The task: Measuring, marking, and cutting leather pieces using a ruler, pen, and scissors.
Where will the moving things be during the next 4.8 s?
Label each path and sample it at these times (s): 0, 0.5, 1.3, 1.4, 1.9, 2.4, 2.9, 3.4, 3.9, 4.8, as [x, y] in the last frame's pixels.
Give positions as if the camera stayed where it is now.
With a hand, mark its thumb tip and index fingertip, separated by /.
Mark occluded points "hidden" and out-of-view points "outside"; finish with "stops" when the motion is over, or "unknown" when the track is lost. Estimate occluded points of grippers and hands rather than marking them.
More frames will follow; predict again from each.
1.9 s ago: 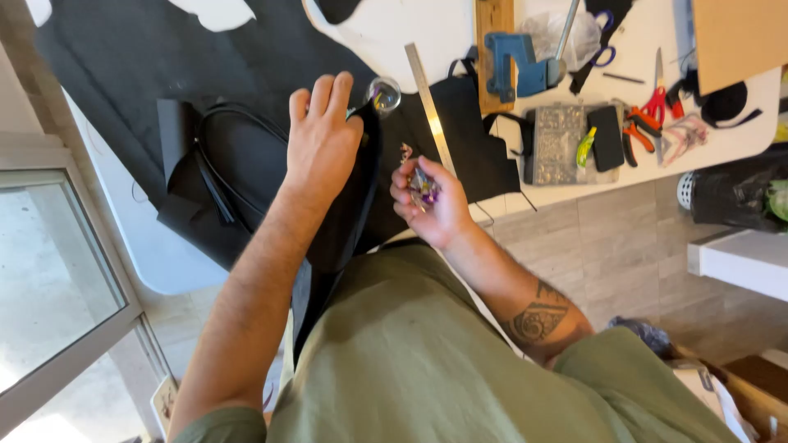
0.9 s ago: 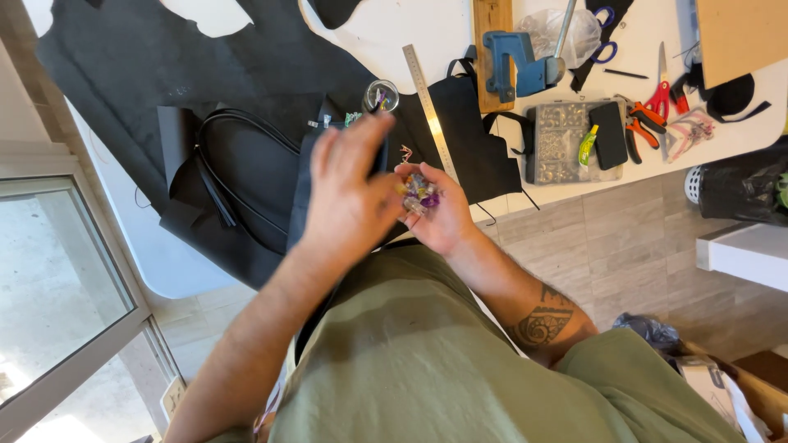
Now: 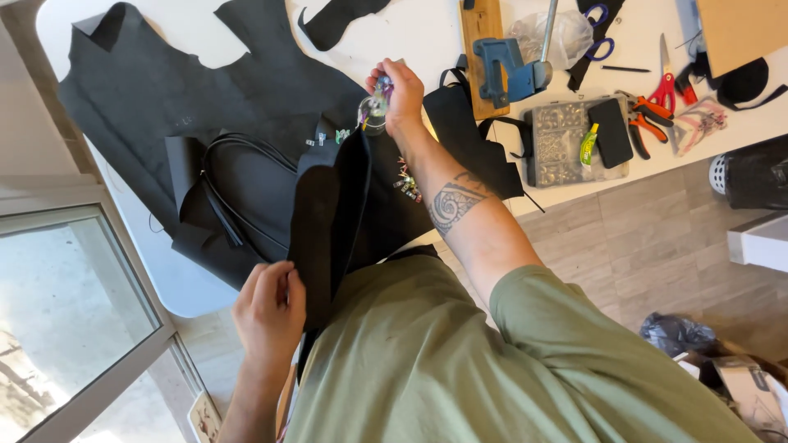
oval black leather piece: [313, 240] [293, 244] [253, 260] [248, 268] [259, 268] [254, 286] [252, 290] [245, 279] [246, 263] [248, 264]
handful of colourful sewing clips: [383, 89] [374, 112] hidden hidden hidden hidden hidden hidden hidden hidden
pile of colourful sewing clips: [406, 182] [406, 182] hidden hidden hidden [410, 96] [378, 86] hidden hidden hidden
small pink sewing clip: hidden hidden hidden hidden hidden [422, 189] [422, 189] [422, 189] [414, 107] hidden
left hand: [287, 270]/[291, 268] [273, 277]/[277, 276] [240, 290]/[249, 292] [240, 298]/[247, 298] [248, 298]/[258, 297] [244, 310]/[251, 309] [243, 312]/[254, 311] [233, 302]/[246, 298] [235, 317]/[255, 291] [242, 301]/[256, 284]
right hand: [383, 60]/[380, 69] [383, 67]/[366, 75] [391, 189]/[390, 167] [392, 183]/[393, 170] [400, 162]/[406, 164] [424, 68]/[412, 71] [382, 57]/[375, 78] [419, 154]/[424, 157] [414, 107]/[412, 107] [396, 103]/[399, 106]

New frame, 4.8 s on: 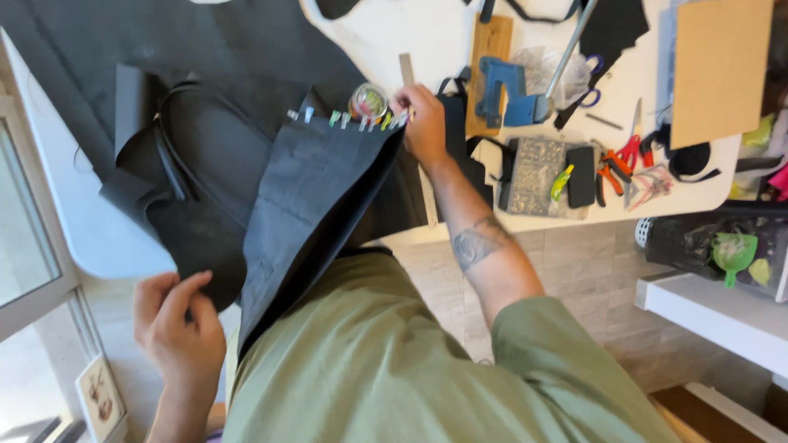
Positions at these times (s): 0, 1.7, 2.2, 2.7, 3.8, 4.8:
black leather bag with handles: [314, 203] [167, 136] [293, 36] outside [432, 45] [432, 45]
oval black leather piece: [199, 249] [479, 224] [513, 272] [529, 277] [506, 229] [445, 272]
large black leather hide: [203, 52] [203, 52] [203, 52] [203, 52] [268, 159] [247, 163]
left hand: [184, 291]/[205, 274] [129, 122]/[128, 19] unknown
right hand: [395, 101]/[397, 106] [492, 218]/[489, 207] [517, 270]/[516, 268] [528, 277]/[528, 275] [506, 230]/[509, 224] [443, 281]/[445, 276]

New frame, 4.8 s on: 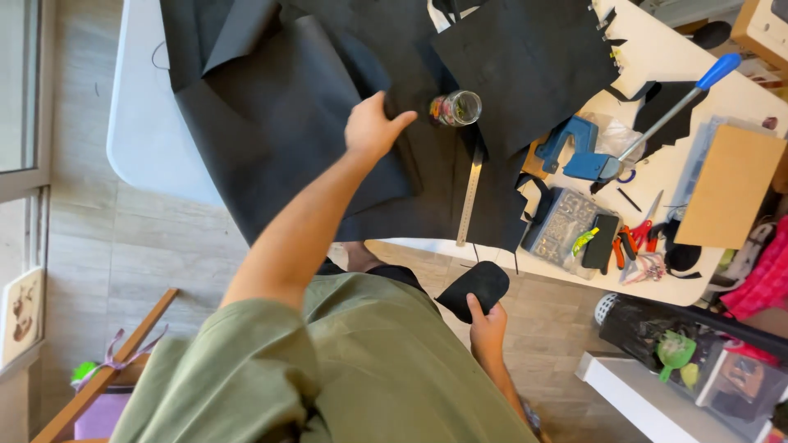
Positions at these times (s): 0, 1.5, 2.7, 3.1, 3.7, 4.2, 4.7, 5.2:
oval black leather piece: [474, 289] [468, 225] [444, 227] [440, 233] [396, 315] [274, 366] outside outside
large black leather hide: [320, 123] [311, 148] hidden hidden hidden [345, 231] [205, 250] [195, 104]
left hand: [416, 115]/[391, 111] [104, 187]/[144, 181] unknown
right hand: [470, 297]/[471, 293] [459, 231]/[461, 230] [440, 229]/[441, 231] [437, 226]/[439, 227] [405, 315]/[356, 297] [292, 367]/[281, 362] outside/[14, 391] [24, 262]/[29, 234]

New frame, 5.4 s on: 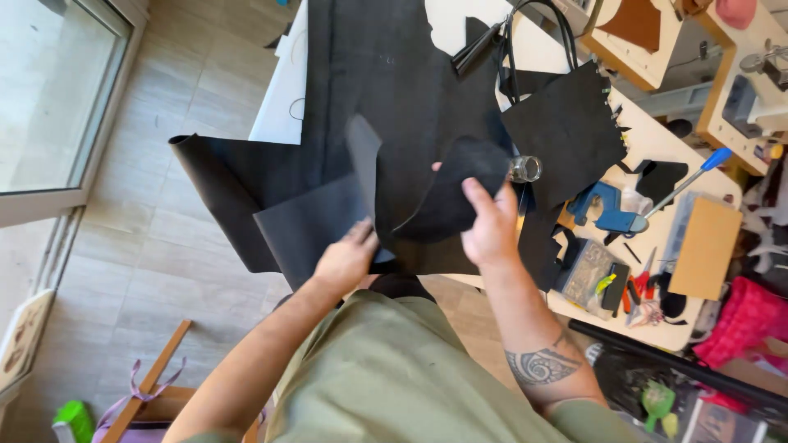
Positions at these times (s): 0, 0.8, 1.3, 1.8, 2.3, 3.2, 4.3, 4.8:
oval black leather piece: [456, 191] [345, 42] [329, 32] [328, 29] [329, 32] [339, 17] stops
large black leather hide: [376, 135] [383, 160] [397, 134] stops
left hand: [363, 251]/[375, 238] [340, 168]/[324, 131] [332, 161]/[322, 130] [331, 161]/[322, 129] [325, 161]/[317, 146] [328, 159]/[320, 145] unknown
right hand: [455, 176]/[461, 159] [349, 22]/[351, 9] [350, 6]/outside outside outside [355, 49]/[352, 50] [522, 299]/[523, 296] [623, 249]/[626, 243]

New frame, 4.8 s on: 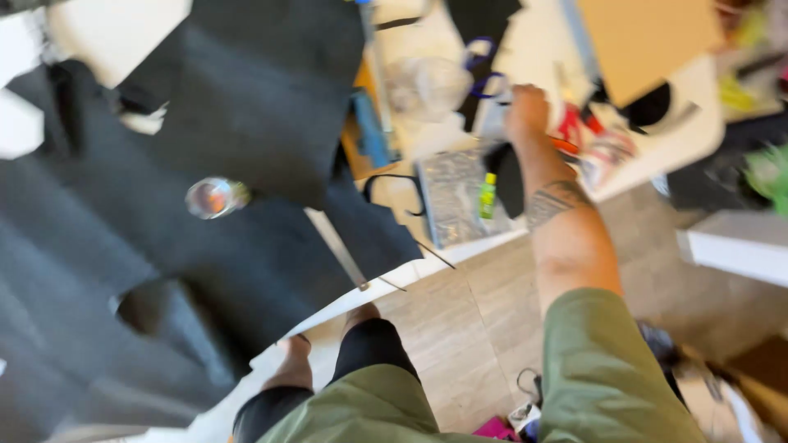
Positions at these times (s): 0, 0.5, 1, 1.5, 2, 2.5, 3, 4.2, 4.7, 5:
oval black leather piece: outside outside outside outside outside outside outside outside outside [84, 206]
thin black pen: hidden hidden hidden [275, 438] outside outside outside outside outside outside
right hand: [513, 109]/[512, 96] [512, 97]/[511, 94] [457, 194]/[460, 181] [301, 420]/[308, 417] outside outside outside outside outside outside

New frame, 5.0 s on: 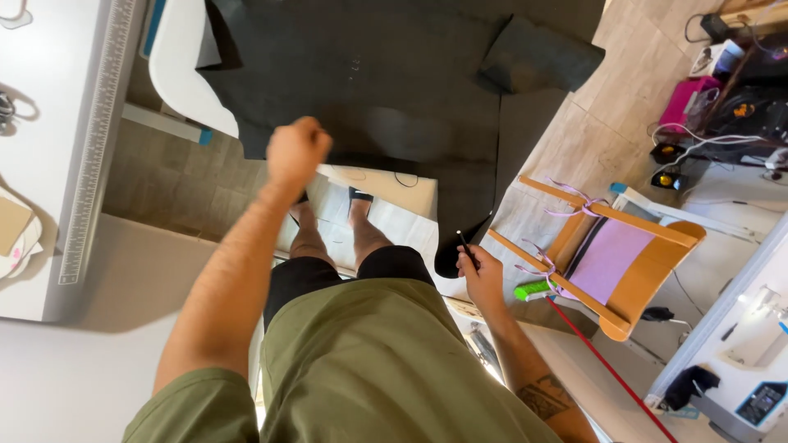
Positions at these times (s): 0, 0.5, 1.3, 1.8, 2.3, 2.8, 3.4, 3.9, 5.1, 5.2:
large black leather hide: [406, 62] [416, 60] [402, 41] outside outside stops
thin black pen: [468, 250] [411, 216] [419, 179] [488, 114] [513, 71] [639, 97] [682, 190] [558, 170] outside outside
wooden chair with purple cushion: [603, 261] [603, 261] [603, 261] [603, 261] [603, 261] [603, 261] [634, 261] [609, 259] [466, 190] [458, 178]
left hand: [322, 133]/[315, 140] [238, 130]/[207, 134] [280, 127]/[270, 87] [299, 60]/[285, 53] outside [596, 107]/[594, 116] [678, 204]/[678, 206] [555, 195]/[552, 192] outside outside
right hand: [463, 252]/[459, 248] [400, 215]/[397, 232] [410, 171]/[404, 181] [481, 104]/[474, 115] [505, 66]/[491, 78] [685, 87]/[648, 76] [670, 265]/[649, 271] [614, 258]/[601, 258] [433, 212]/[430, 225] [422, 202]/[422, 219]

